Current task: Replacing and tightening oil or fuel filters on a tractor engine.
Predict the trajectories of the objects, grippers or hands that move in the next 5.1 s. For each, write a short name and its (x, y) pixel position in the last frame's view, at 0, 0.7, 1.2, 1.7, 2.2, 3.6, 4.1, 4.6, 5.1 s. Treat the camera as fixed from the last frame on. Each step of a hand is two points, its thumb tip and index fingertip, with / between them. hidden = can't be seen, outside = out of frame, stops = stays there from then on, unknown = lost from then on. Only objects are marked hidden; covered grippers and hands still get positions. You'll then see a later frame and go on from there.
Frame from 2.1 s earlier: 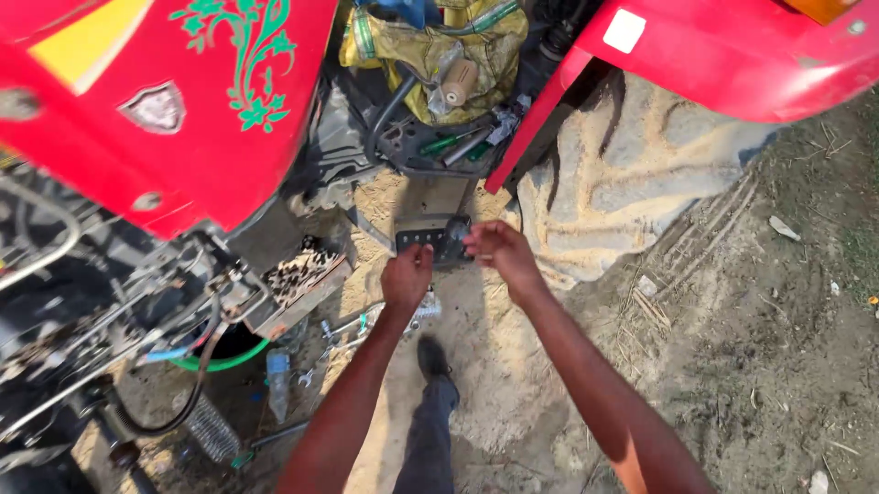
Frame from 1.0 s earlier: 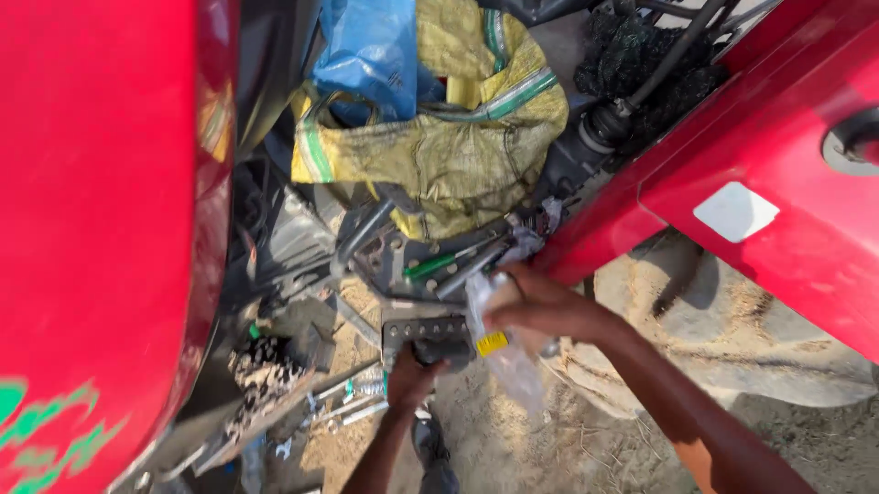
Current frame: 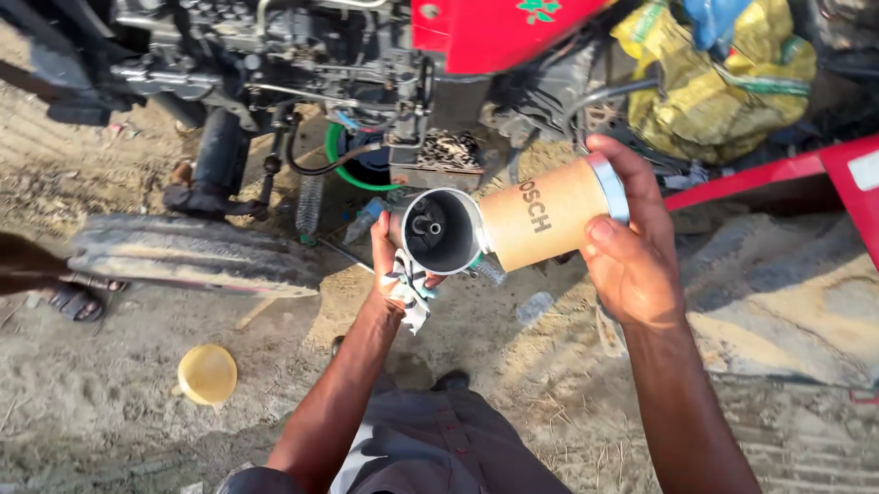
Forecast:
grey metal filter bowl: (439, 231) (167, 203) (147, 167) (149, 133) (46, 111) (24, 98) (89, 111) (144, 104) (192, 131)
tan Bosch filter cartridge: (552, 211) (119, 198) (142, 145) (158, 111) (16, 69) outside (33, 82) (99, 75) (169, 111)
striped white rag: (408, 290) (181, 265) (210, 241) (188, 222) (104, 198) (32, 132) (108, 91) (167, 230) (159, 239)
left hand: (378, 210)/(439, 222) (149, 194)/(213, 211) (173, 176)/(227, 176) (130, 159)/(194, 168) (32, 133)/(107, 143) outside/(49, 95) (106, 103)/(95, 62) (166, 238)/(160, 224) (203, 143)/(239, 145)
right hand: (600, 223)/(601, 143) (201, 199)/(213, 156) (190, 105)/(193, 105) (174, 61)/(169, 58) (99, 92)/(84, 81) (75, 152)/(97, 88) (136, 161)/(136, 100) (170, 151)/(193, 100) (195, 154)/(218, 112)

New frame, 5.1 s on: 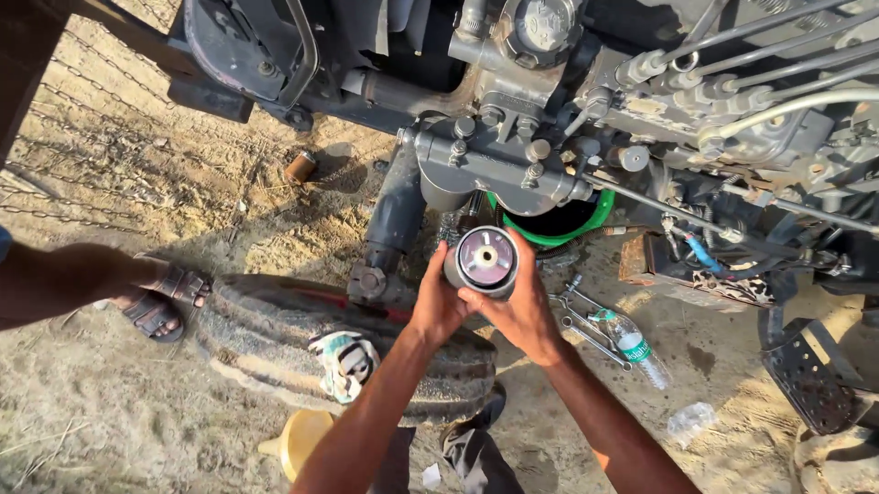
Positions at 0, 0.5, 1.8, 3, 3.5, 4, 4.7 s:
grey metal filter bowl: (481, 266) (496, 211) (510, 205) (515, 208) (507, 207) (501, 211) (495, 221)
tan Bosch filter cartridge: (485, 257) (508, 193) hidden hidden hidden hidden hidden
brownish hex-head filter bolt: (538, 150) (531, 152) (528, 155) (528, 155) (527, 152) (528, 151) (523, 163)
left hand: (442, 243)/(484, 246) (461, 202)/(500, 196) (476, 211)/(497, 200) (484, 178)/(500, 166) (478, 171)/(497, 160) (477, 176)/(498, 170) (464, 191)/(482, 183)
right hand: (464, 292)/(510, 228) (531, 175)/(528, 161) (590, 225)/(606, 213) (551, 186)/(563, 149) (534, 196)/(527, 154) (533, 196)/(521, 155) (523, 193)/(532, 177)

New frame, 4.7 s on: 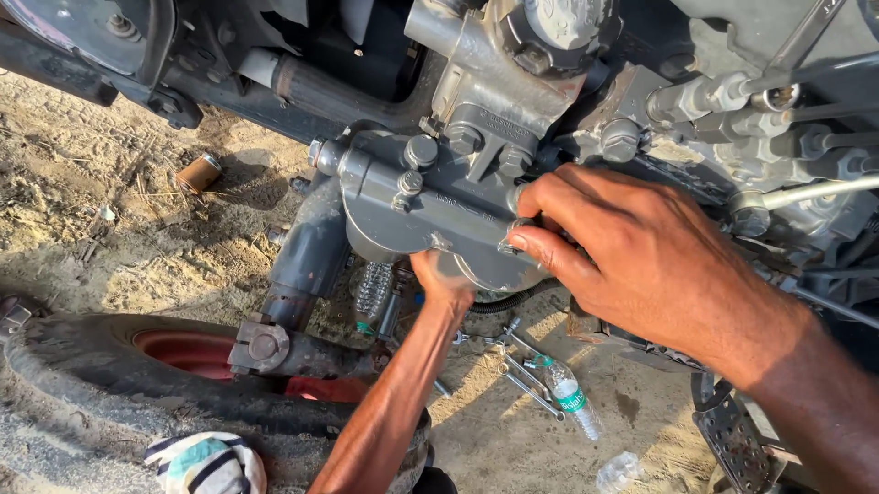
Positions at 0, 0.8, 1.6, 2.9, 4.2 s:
grey metal filter bowl: (453, 268) (446, 270) (451, 268) (468, 293) hidden
striped white rag: (209, 465) (209, 465) (209, 465) (261, 455) (338, 288)
left hand: (413, 223)/(436, 215) (410, 224)/(442, 214) (425, 222)/(447, 212) outside/(231, 480) (240, 264)/(266, 253)
right hand: (524, 246)/(534, 223) (513, 239)/(554, 232) (502, 257)/(540, 244) outside (357, 296)/(381, 297)

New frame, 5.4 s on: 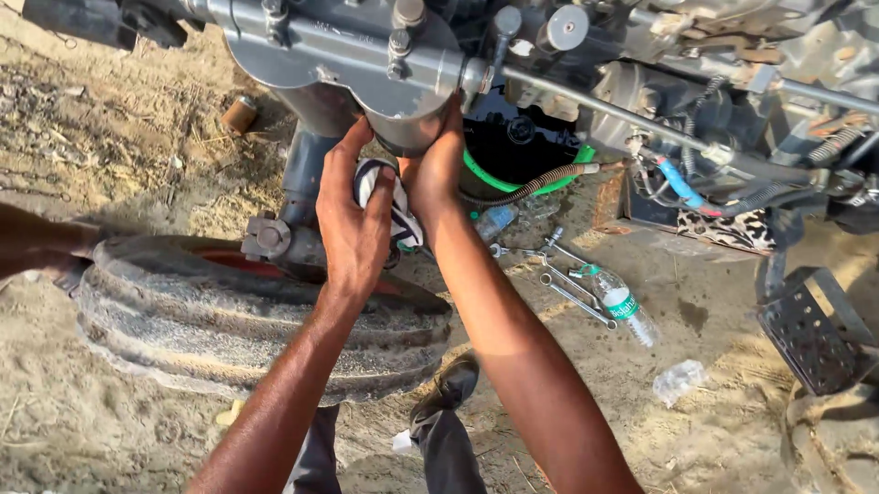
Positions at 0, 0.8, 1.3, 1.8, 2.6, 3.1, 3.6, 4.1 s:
grey metal filter bowl: (409, 130) (421, 120) (410, 128) (449, 150) (397, 138) (354, 127) (354, 127) hidden
striped white rag: (387, 203) (357, 195) (399, 177) (436, 191) (311, 141) (266, 157) (268, 129) (253, 125)
left hand: (385, 173)/(365, 124) (362, 158)/(357, 147) (370, 164)/(377, 148) (418, 133)/(452, 129) (326, 187)/(351, 186) (249, 158)/(275, 158) (294, 118)/(311, 107) (295, 90)/(308, 102)
right hand: (461, 96)/(424, 77) (455, 97)/(409, 85) (467, 197)/(481, 179) (500, 209)/(510, 192) (349, 157)/(366, 145) (290, 181)/(305, 170) (289, 185)/(296, 168) (230, 21)/outside

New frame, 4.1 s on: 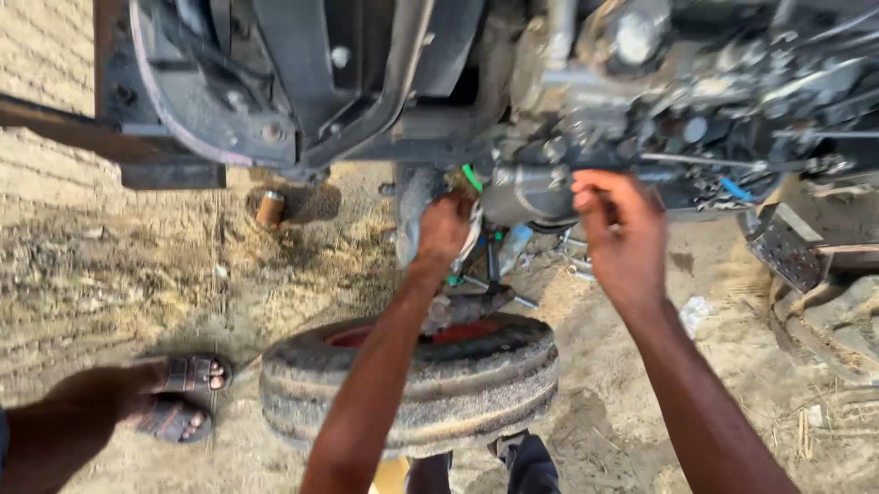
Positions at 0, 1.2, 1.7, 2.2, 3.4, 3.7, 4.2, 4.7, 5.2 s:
striped white rag: (470, 233) (664, 98) (566, 246) hidden (497, 339) (462, 389) stops
steel ring spanner: hidden outside (638, 103) (582, 194) (579, 278) (571, 224) (599, 187) (569, 222) (557, 205)
grey hex-head filter bolt: hidden hidden hidden (557, 183) (549, 193) (544, 179) (555, 179) (557, 181) (528, 164)
left hand: (468, 197)/(465, 201) (713, 53)/(674, 41) (614, 177)/(581, 192) (559, 175)/(538, 179) (493, 296)/(485, 300) (489, 260)/(488, 248) (571, 190)/(542, 173) (566, 189)/(539, 160) (543, 175)/(518, 148)
right hand: (583, 196)/(584, 176) (750, 124)/(730, 144) (698, 113)/(653, 111) (597, 190)/(590, 200) (571, 236)/(554, 245) (580, 224)/(574, 241) (611, 189)/(602, 192) (570, 223)/(562, 230) (557, 207)/(561, 221)

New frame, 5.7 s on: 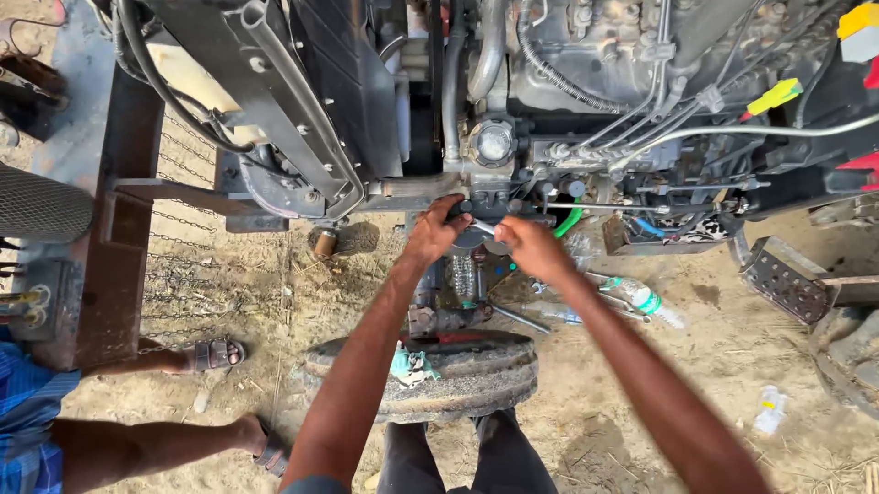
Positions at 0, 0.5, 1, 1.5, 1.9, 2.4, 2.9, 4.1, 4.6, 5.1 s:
steel ring spanner: (494, 231) (492, 227) (491, 227) (486, 240) (493, 237) (499, 230) (499, 249) (503, 243) (537, 236) (520, 229)
left hand: (469, 217)/(457, 196) (468, 217)/(456, 196) (470, 218)/(458, 196) (474, 215)/(463, 198) (468, 216)/(461, 199) (474, 218)/(462, 198) (471, 207)/(465, 195) (471, 212)/(464, 199) (509, 222)/(507, 215) (506, 220)/(502, 218)
right hand: (503, 240)/(499, 239) (495, 228)/(503, 240) (493, 222)/(499, 235) (492, 245)/(487, 256) (493, 236)/(500, 245) (494, 225)/(516, 237) (494, 247)/(502, 251) (497, 241)/(507, 246) (535, 238)/(540, 248) (520, 236)/(529, 237)

